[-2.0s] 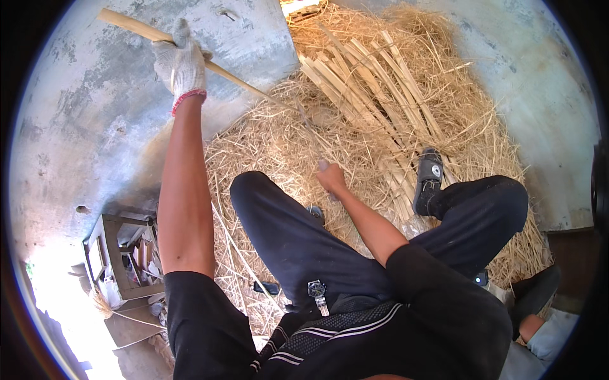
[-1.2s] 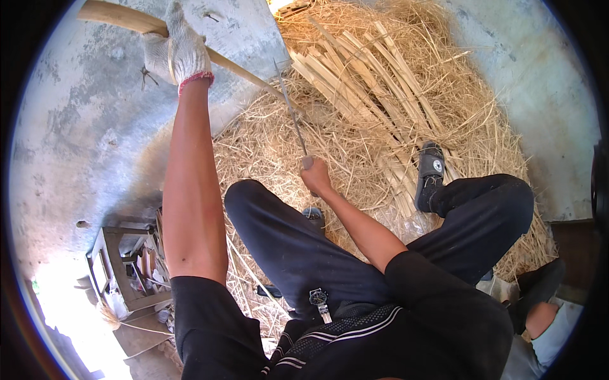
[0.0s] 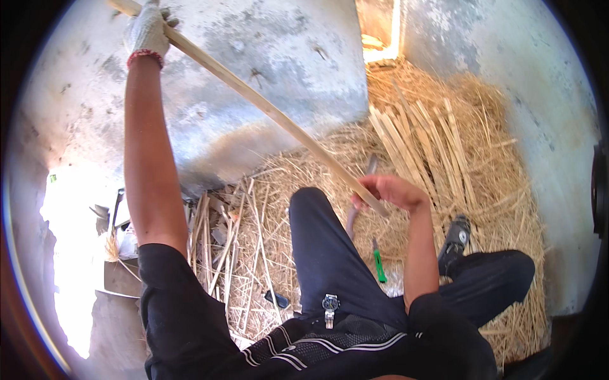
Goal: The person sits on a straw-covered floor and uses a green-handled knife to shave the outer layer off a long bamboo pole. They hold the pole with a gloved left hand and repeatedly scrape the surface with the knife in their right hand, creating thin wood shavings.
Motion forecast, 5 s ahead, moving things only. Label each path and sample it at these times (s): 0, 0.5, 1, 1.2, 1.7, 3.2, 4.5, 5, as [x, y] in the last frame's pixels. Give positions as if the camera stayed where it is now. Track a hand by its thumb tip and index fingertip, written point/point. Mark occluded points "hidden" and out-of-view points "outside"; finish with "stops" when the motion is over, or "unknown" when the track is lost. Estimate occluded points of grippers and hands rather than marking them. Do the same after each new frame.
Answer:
long bamboo strip: [257, 100] [275, 84] [244, 128] [253, 123] [256, 113] [391, 105] [308, 133] [346, 190]
green-handled knife: [378, 260] [378, 260] [378, 260] [376, 262] [386, 231] [570, 228] [511, 185] [402, 257]
left hand: outside/[156, 11] [260, 50]/[275, 53] [191, 54]/[209, 44] [205, 60]/[227, 55] [197, 43]/[221, 34] [321, 20]/[314, 33] [223, 98]/[194, 69] [326, 208]/[310, 189]
right hand: [370, 180]/[352, 190] [337, 168]/[318, 175] [371, 243]/[376, 243] [374, 260]/[379, 253] [386, 236]/[385, 242] [442, 169]/[434, 172] [445, 162]/[438, 152] [357, 243]/[352, 210]

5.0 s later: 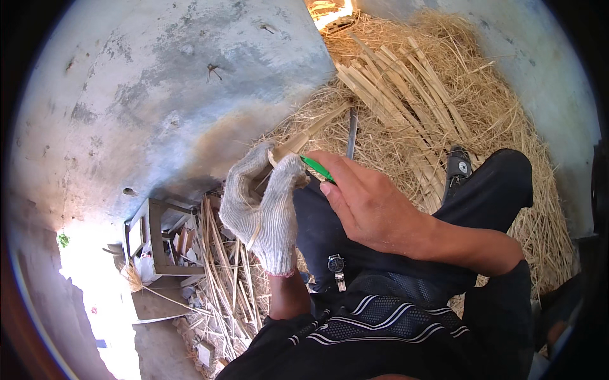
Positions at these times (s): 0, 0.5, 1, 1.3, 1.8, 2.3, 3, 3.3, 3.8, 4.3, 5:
long bamboo strip: [303, 138] [303, 139] [320, 128] [321, 125] [328, 122] [323, 117] [307, 118] [304, 118] [304, 118] [296, 126] [307, 122]
green-handled knife: [312, 165] [309, 173] [326, 147] [338, 133] [320, 158] [320, 134] [303, 147] [313, 126] [359, 129] [284, 151] [288, 145]
left hand: [287, 160]/[268, 147] [290, 176]/[267, 168] [301, 159]/[296, 158] [296, 155]/[294, 156] [298, 157]/[291, 155] [289, 136]/[285, 134] [275, 147]/[269, 145] [274, 138]/[268, 135] [271, 137]/[267, 137] [260, 149]/[258, 150] [270, 144]/[265, 141]
right hand: [328, 188]/[314, 156] [326, 196]/[315, 167] [346, 168]/[349, 158] [348, 154]/[357, 150] [329, 180]/[337, 173] [332, 155]/[339, 149] [309, 162]/[319, 159] [325, 138]/[335, 136] [366, 138]/[368, 139] [290, 170]/[298, 161] [295, 159]/[305, 152]

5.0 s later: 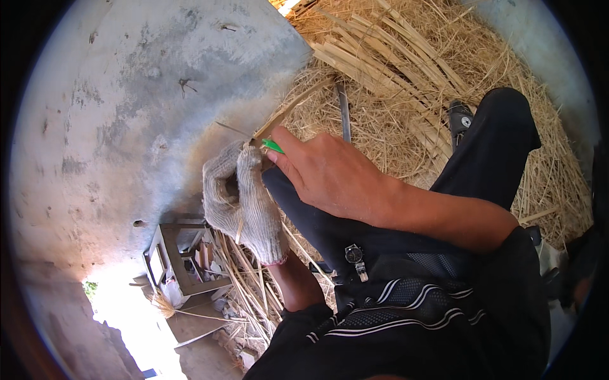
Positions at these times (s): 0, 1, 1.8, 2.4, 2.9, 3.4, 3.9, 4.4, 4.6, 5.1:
long bamboo strip: [282, 114] [280, 112] [271, 115] [279, 107] [272, 106] [276, 110] [284, 100] [289, 95] [287, 98] [302, 100]
green-handled knife: [269, 144] [291, 120] [267, 142] [297, 115] [324, 97] [274, 136] [285, 119] [285, 121] [282, 125] [310, 100]
left hand: [247, 150]/[241, 147] [253, 145]/[246, 138] [240, 147]/[233, 144] [251, 131]/[242, 123] [241, 134]/[234, 127] [246, 137]/[238, 131] [254, 123]/[245, 114] [256, 123]/[251, 116] [254, 127]/[249, 119] [277, 119]/[271, 110]
right hand: [280, 158]/[290, 147] [306, 136]/[308, 129] [276, 157]/[288, 149] [310, 133]/[313, 128] [328, 114]/[333, 112] [281, 153]/[296, 149] [291, 131]/[302, 132] [283, 133]/[296, 137] [282, 136]/[295, 142] [311, 112]/[320, 109]

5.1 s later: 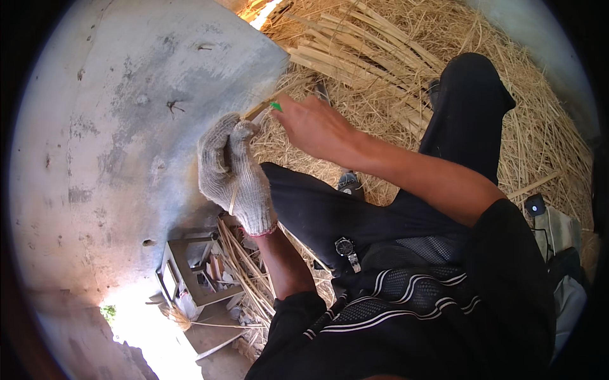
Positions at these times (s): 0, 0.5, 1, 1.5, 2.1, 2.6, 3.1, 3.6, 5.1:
long bamboo strip: [261, 107] [268, 105] [246, 112] [245, 109] [241, 113] [246, 112] [255, 106] [258, 102] [252, 109]
green-handled knife: [275, 105] [312, 105] [249, 132] [266, 113] [283, 97] [244, 132] [276, 110] [253, 122] [250, 128]
left hand: [241, 128]/[235, 121] [241, 128]/[235, 121] [221, 139]/[214, 133] [222, 132]/[222, 126] [217, 139]/[209, 133] [221, 139]/[215, 135] [231, 129]/[225, 124] [227, 129]/[221, 122] [221, 141]/[215, 135]
right hand: [277, 116]/[287, 112] [312, 116]/[318, 112] [262, 147]/[271, 136] [272, 122]/[283, 119] [284, 112]/[294, 110] [244, 147]/[260, 143] [279, 117]/[289, 111] [254, 130]/[262, 127] [254, 136]/[257, 128]

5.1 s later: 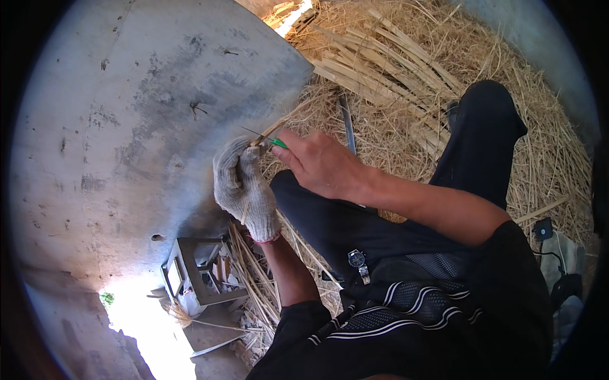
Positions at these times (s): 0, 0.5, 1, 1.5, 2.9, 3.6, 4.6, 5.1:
green-handled knife: [276, 142] [290, 132] [299, 126] [273, 151] [264, 154] [279, 138] [258, 145] [267, 141]
right hand: [279, 150]/[282, 141] [307, 144]/[310, 139] [303, 136]/[311, 135] [288, 163]/[290, 154] [271, 165]/[282, 160] [282, 149]/[295, 146] [255, 151]/[265, 157] [286, 146]/[295, 142]

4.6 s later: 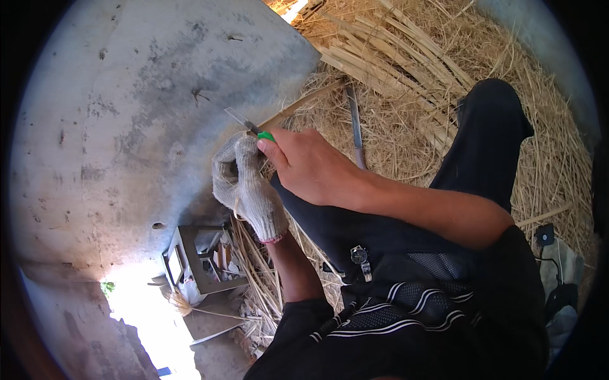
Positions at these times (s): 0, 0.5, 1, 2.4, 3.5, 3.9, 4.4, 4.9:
long bamboo strip: [285, 112] [285, 111] [290, 109] [290, 108] [301, 103] [301, 104] [303, 101] [303, 91]
green-handled knife: [264, 136] [273, 130] [282, 134] [277, 126] [283, 132] [288, 118] [302, 109] [289, 106]
left hand: [245, 142]/[243, 140] [248, 139]/[246, 139] [251, 139]/[247, 135] [252, 138]/[247, 133] [263, 135]/[259, 131] [262, 125]/[258, 123] [265, 126]/[263, 125] [262, 121]/[255, 119]
right hand: [261, 142]/[271, 148] [293, 137]/[302, 132] [283, 144]/[298, 140] [276, 135]/[287, 138] [283, 140]/[291, 142] [296, 127]/[303, 124] [314, 119]/[318, 114] [296, 117]/[303, 108]

